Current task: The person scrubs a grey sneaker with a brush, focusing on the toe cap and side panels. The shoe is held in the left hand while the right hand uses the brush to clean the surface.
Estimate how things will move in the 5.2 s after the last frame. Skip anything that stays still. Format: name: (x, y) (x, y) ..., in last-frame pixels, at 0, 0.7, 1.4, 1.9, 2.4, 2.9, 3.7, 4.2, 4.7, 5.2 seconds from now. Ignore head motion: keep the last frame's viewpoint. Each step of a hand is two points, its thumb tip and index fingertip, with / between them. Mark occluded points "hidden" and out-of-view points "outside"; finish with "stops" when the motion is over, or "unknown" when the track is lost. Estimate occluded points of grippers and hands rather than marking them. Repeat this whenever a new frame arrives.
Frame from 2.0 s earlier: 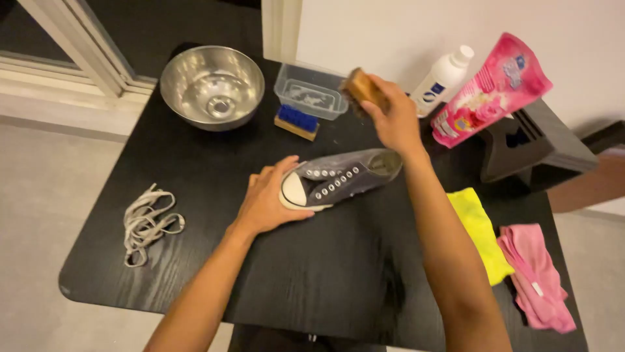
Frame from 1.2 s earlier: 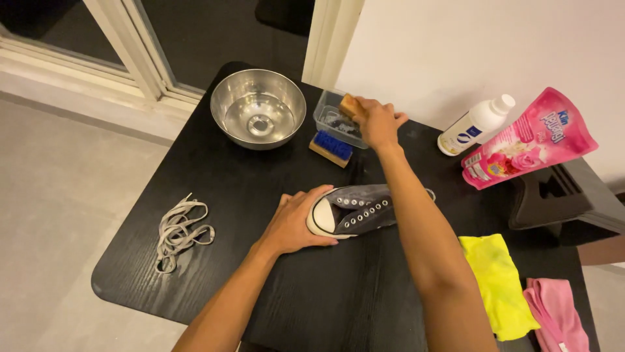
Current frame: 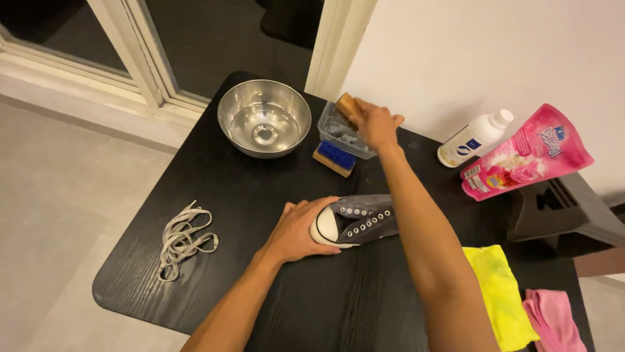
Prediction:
wooden brush with brown bristles: (353, 110) (381, 212) (390, 210) (390, 205) (360, 226) (355, 242) (356, 219) (370, 228) (375, 223) (438, 207)
left hand: (341, 256)/(339, 199) (337, 257)/(330, 186) (339, 258)/(333, 189) (341, 258)/(336, 189) (341, 258)/(337, 189) (339, 258)/(338, 191) (344, 257)/(339, 191) (339, 251)/(331, 181) (339, 240)/(319, 190) (334, 236)/(313, 189)
right hand: (353, 118)/(355, 101) (385, 226)/(377, 201) (392, 223)/(386, 212) (389, 219)/(388, 206) (361, 238)/(355, 215) (358, 254)/(349, 233) (359, 236)/(355, 213) (375, 241)/(368, 221) (382, 236)/(376, 215) (435, 215)/(453, 199)

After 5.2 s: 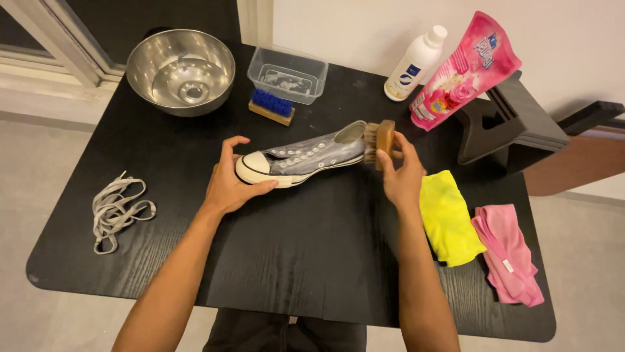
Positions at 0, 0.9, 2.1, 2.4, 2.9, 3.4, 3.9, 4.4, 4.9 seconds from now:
wooden brush with brown bristles: (381, 144) (381, 152) (386, 145) (387, 149) (389, 146) (395, 143) (375, 148) (353, 153) (331, 160)
left hand: (273, 188)/(245, 144) (276, 205)/(260, 145) (279, 199)/(257, 147) (279, 197)/(253, 146) (278, 203)/(255, 148) (278, 202)/(255, 150) (281, 197)/(253, 149) (279, 188)/(247, 147) (281, 187)/(248, 147)
right hand: (379, 152)/(394, 133) (385, 149)/(389, 139) (385, 148)/(403, 138) (389, 148)/(409, 130) (371, 166)/(416, 132) (375, 168)/(423, 127) (353, 168)/(397, 134) (330, 175)/(375, 138) (307, 186)/(353, 147)

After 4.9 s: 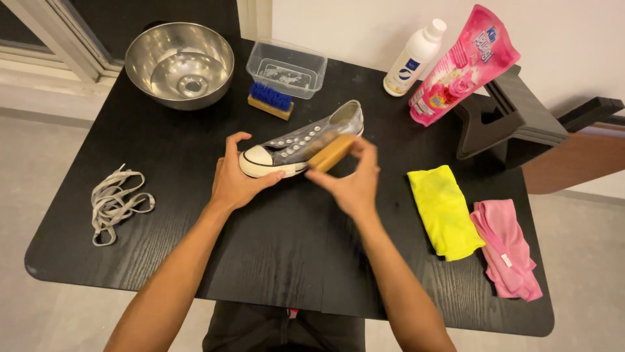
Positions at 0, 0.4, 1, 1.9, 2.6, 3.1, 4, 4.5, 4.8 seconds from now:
grey canvas sneaker: (302, 143) (300, 141) (304, 144) (319, 154) (315, 153) (312, 152) (307, 148) (304, 148) (300, 146)
wooden brush with brown bristles: (330, 153) (363, 141) (336, 151) (353, 147) (323, 167) (316, 171) (314, 164) (404, 140) (348, 150)
left hand: (280, 179)/(247, 139) (279, 175)/(245, 138) (285, 184)/(252, 143) (295, 196)/(279, 147) (290, 198)/(272, 146) (291, 196)/(267, 142) (291, 192)/(257, 136) (279, 183)/(247, 139) (277, 179)/(246, 139)
right hand: (306, 178)/(351, 139) (339, 161)/(388, 131) (311, 176)/(358, 139) (330, 173)/(375, 128) (307, 198)/(338, 147) (304, 207)/(327, 150) (296, 196)/(334, 146) (383, 150)/(429, 132) (328, 174)/(371, 134)

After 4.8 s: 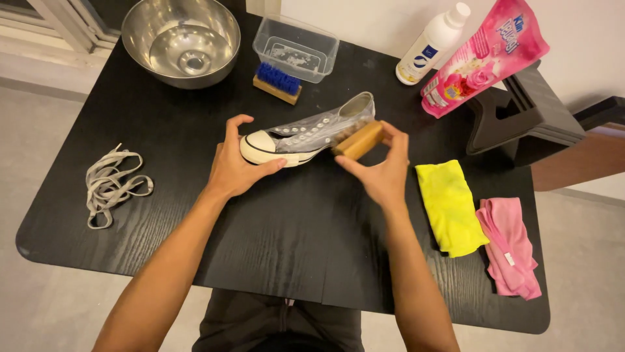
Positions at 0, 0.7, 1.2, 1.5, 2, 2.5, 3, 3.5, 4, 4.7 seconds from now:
grey canvas sneaker: (308, 133) (304, 153) (304, 155) (303, 155) (305, 155) (304, 151) (304, 148) (312, 139) (312, 136) (315, 133)
wooden brush with brown bristles: (357, 140) (398, 137) (398, 136) (393, 138) (398, 135) (393, 146) (400, 135) (380, 132) (376, 134) (323, 153)
left hand: (282, 167)/(250, 122) (263, 179)/(242, 122) (262, 180)/(244, 122) (264, 182)/(245, 123) (263, 182)/(246, 124) (266, 176)/(245, 120) (266, 173)/(244, 121) (285, 178)/(260, 123) (293, 178)/(263, 125) (298, 181)/(267, 130)
right hand: (335, 164)/(383, 124) (392, 144)/(418, 120) (414, 139)/(410, 115) (403, 137)/(406, 125) (409, 135)/(412, 121) (389, 151)/(405, 126) (401, 139)/(419, 120) (358, 152)/(405, 118) (350, 151)/(403, 119) (299, 179)/(349, 137)

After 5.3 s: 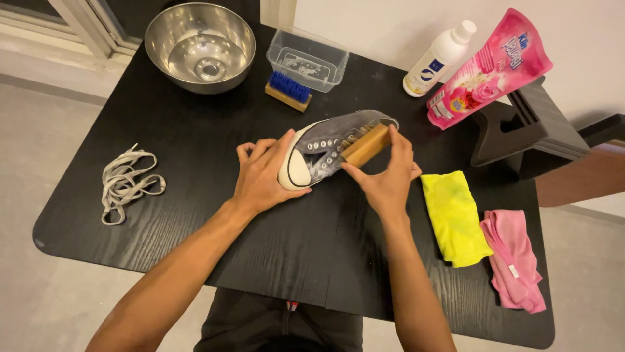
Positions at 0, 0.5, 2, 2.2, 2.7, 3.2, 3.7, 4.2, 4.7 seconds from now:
grey canvas sneaker: (332, 148) (335, 148) (329, 145) (325, 144) (323, 143) (321, 141) (319, 145) (311, 148) (317, 154)
wooden brush with brown bristles: (364, 145) (358, 149) (348, 157) (344, 154) (375, 144) (406, 140) (355, 150) (391, 148) (407, 139)
left hand: (310, 189)/(291, 131) (309, 190)/(298, 136) (306, 193)/(286, 135) (302, 188)/(280, 133) (298, 184)/(277, 135) (297, 178)/(275, 134) (295, 181)/(276, 134) (280, 184)/(269, 134) (286, 194)/(276, 136)
right hand: (342, 170)/(389, 126) (333, 176)/(378, 133) (327, 184)/(367, 143) (325, 183)/(364, 139) (350, 163)/(400, 131) (380, 154)/(432, 135) (328, 177)/(379, 135) (377, 173)/(413, 131) (379, 161)/(437, 125)

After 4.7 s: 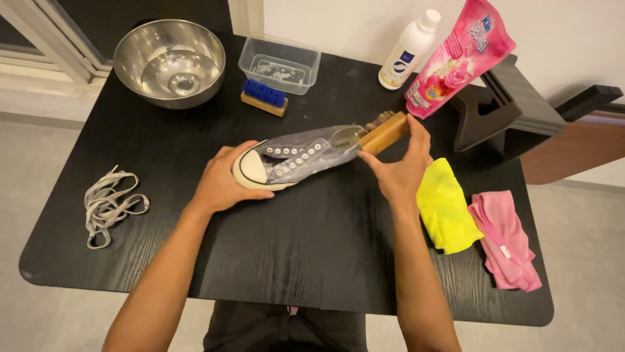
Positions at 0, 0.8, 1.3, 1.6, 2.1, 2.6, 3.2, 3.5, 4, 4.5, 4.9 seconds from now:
grey canvas sneaker: (297, 156) (297, 149) (302, 149) (295, 148) (296, 148) (305, 149) (306, 150) (308, 149) (315, 154) (313, 154) (320, 157)
wooden brush with brown bristles: (382, 132) (386, 134) (382, 134) (366, 137) (334, 148) (319, 160) (337, 148) (309, 169) (314, 153) (329, 153) (333, 150)
left hand: (269, 199)/(255, 143) (275, 196)/(253, 137) (282, 194)/(258, 135) (277, 191)/(252, 137) (278, 194)/(254, 138) (284, 195)/(255, 130) (287, 196)/(261, 133) (286, 195)/(263, 135) (290, 195)/(276, 142) (289, 197)/(273, 141) (293, 194)/(285, 147)
right hand: (358, 157)/(409, 115) (359, 155)/(410, 120) (357, 156)/(408, 120) (342, 158)/(389, 118) (315, 174)/(353, 127) (305, 192)/(334, 137) (318, 179)/(357, 129) (300, 210)/(321, 147) (302, 185)/(331, 130) (317, 182)/(341, 128) (318, 182)/(351, 129)

